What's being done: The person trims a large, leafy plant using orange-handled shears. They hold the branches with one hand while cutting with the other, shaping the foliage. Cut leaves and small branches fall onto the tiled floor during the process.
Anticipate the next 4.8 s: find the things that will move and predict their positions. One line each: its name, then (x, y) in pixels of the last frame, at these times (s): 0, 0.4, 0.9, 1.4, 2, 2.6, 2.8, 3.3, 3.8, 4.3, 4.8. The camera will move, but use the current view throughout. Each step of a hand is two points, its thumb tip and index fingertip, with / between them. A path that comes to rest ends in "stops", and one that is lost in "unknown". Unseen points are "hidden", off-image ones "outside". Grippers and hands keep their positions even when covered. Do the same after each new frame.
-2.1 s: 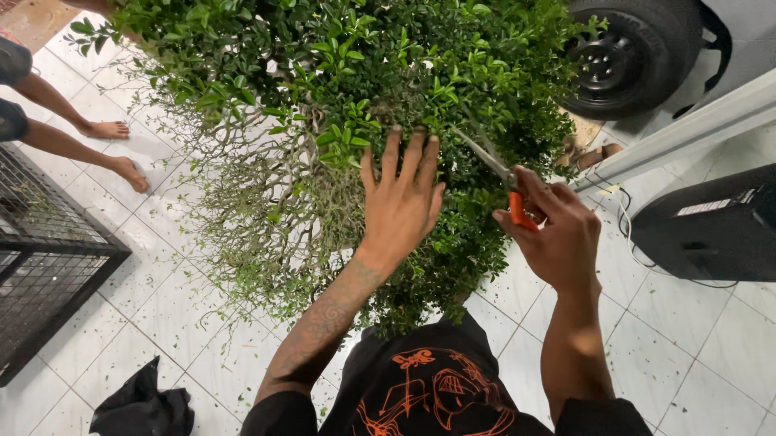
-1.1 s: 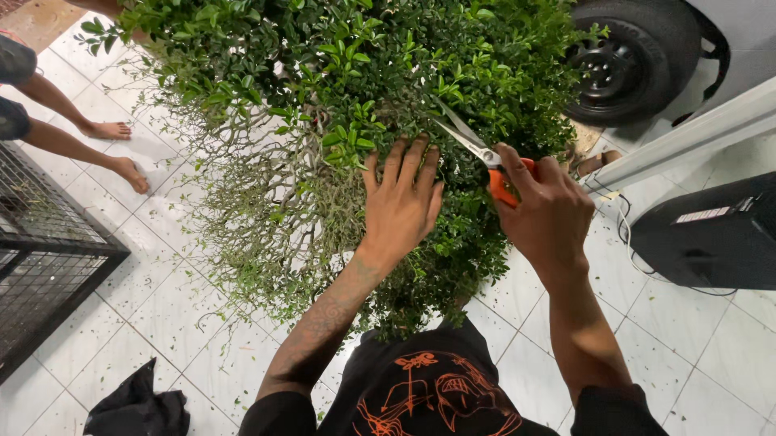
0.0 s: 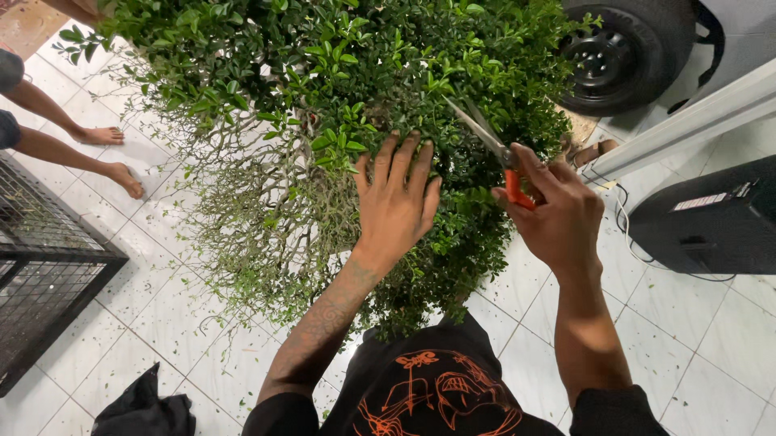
orange-handled shears: (503, 155) (507, 173) (493, 150) (490, 144) (497, 155) (498, 148) (499, 144) (497, 147) (531, 194) (510, 213) (537, 213)
left hand: (437, 176)/(429, 145) (458, 144)/(431, 105) (464, 147)/(432, 96) (464, 149)/(438, 97) (459, 153)/(438, 107) (453, 159)/(435, 108) (452, 158)/(435, 110) (454, 160)/(436, 111) (443, 176)/(453, 148) (464, 248)/(456, 203) (477, 238)/(467, 187)
right hand: (498, 191)/(515, 149) (495, 208)/(515, 164) (484, 178)/(507, 139) (485, 168)/(500, 134) (493, 183)/(509, 142) (504, 183)/(515, 135) (506, 186)/(513, 135) (510, 187)/(509, 140) (527, 233)/(539, 186) (515, 246)/(517, 208) (535, 245)/(545, 202)

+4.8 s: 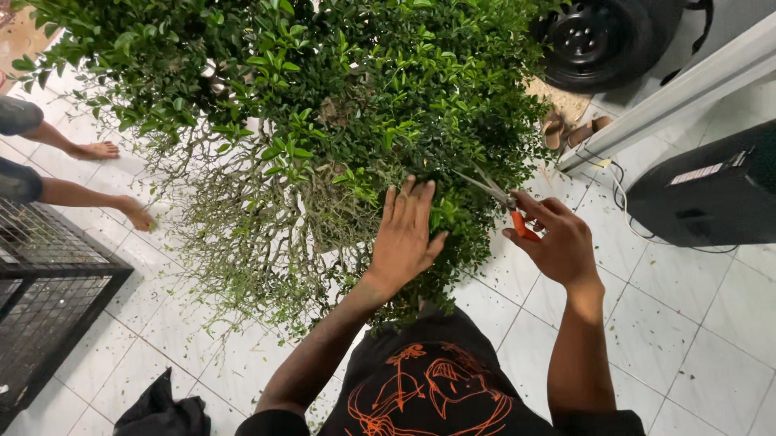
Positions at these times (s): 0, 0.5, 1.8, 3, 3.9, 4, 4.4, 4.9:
orange-handled shears: (509, 202) (501, 213) (491, 207) (499, 201) (488, 201) (492, 204) (498, 212) (491, 206)
left hand: (449, 231)/(433, 182) (451, 239)/(456, 196) (446, 237)/(448, 199) stops
right hand: (510, 234)/(515, 190) (507, 242)/(505, 202) (499, 229)/(498, 200) (497, 221)/(505, 192) (500, 228)/(495, 197) (504, 232)/(497, 197) (509, 235)/(507, 208) (497, 228)/(495, 202)

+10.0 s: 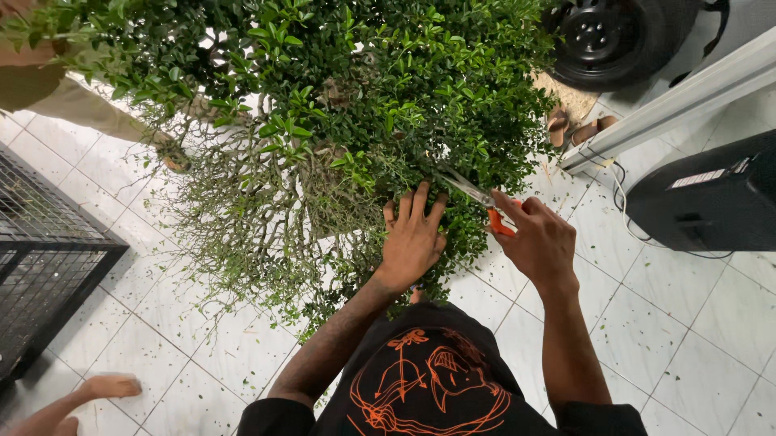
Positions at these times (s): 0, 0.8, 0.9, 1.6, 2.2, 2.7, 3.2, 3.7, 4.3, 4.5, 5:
orange-handled shears: (489, 201) (474, 196) (475, 198) (479, 194) (485, 191) (501, 201) (491, 210) (484, 207) (480, 211) (478, 214) (490, 222)
left hand: (436, 229)/(444, 197) (435, 231)/(441, 198) (434, 231)/(441, 198) (435, 231)/(443, 195) (444, 228)/(448, 188) (448, 217)/(454, 180) (428, 233)/(433, 196) (435, 225)/(433, 194) (439, 225)/(434, 197) stops
right hand: (496, 229)/(495, 196) (487, 224)/(480, 191) (488, 226)/(482, 192) (495, 218)/(486, 190) (490, 218)/(492, 186) (498, 231)/(509, 192) (496, 239)/(499, 201) (489, 240)/(490, 200) (484, 243)/(484, 205) (478, 245)/(483, 207) (495, 254)/(498, 218)

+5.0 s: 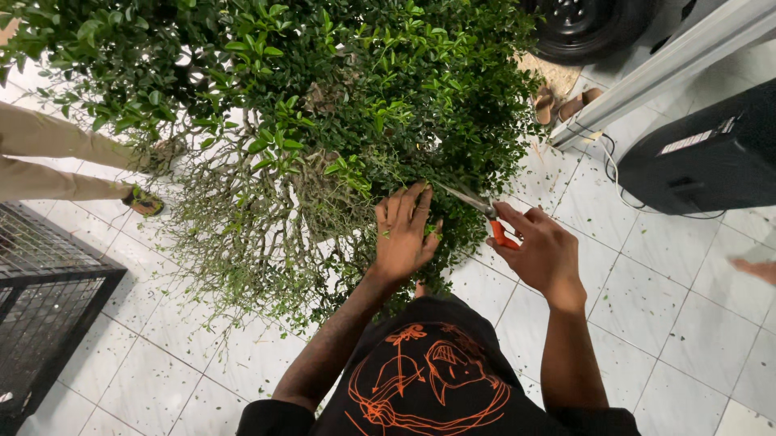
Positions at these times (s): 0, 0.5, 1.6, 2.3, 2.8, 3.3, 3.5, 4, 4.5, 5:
orange-handled shears: (489, 211) (479, 207) (483, 206) (468, 205) (478, 200) (500, 206) (491, 204) (476, 210) (482, 210) (480, 204)
left hand: (441, 221)/(432, 190) (443, 222)/(434, 189) (446, 220)/(435, 185) (446, 222)/(434, 189) (445, 222)/(436, 186) (441, 202)/(426, 165) (439, 208)/(427, 173) stops
right hand: (497, 242)/(497, 206) (492, 234)/(488, 205) (487, 231)/(490, 202) (475, 231)/(476, 198) (476, 222)/(482, 191) (495, 240)/(508, 198) (493, 232)/(503, 195) (479, 240)/(484, 207) (488, 242)/(493, 206) (483, 235)/(486, 197)

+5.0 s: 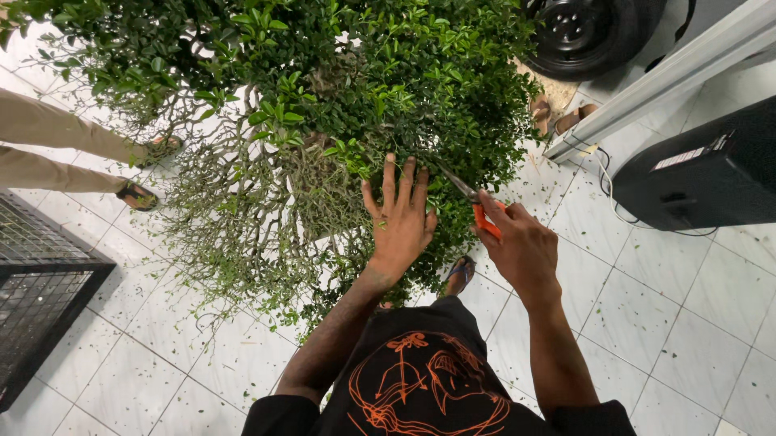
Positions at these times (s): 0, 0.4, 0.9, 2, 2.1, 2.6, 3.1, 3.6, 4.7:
orange-handled shears: (474, 199) (477, 199) (474, 198) (480, 176) (482, 183) (476, 194) stops
right hand: (476, 230)/(480, 192) (479, 233)/(485, 193) (473, 229)/(481, 191) (486, 209)/(484, 168) (489, 216)/(486, 173) (486, 225)/(484, 191) (471, 222)/(475, 186) (486, 227)/(484, 193) (483, 229)/(483, 193)

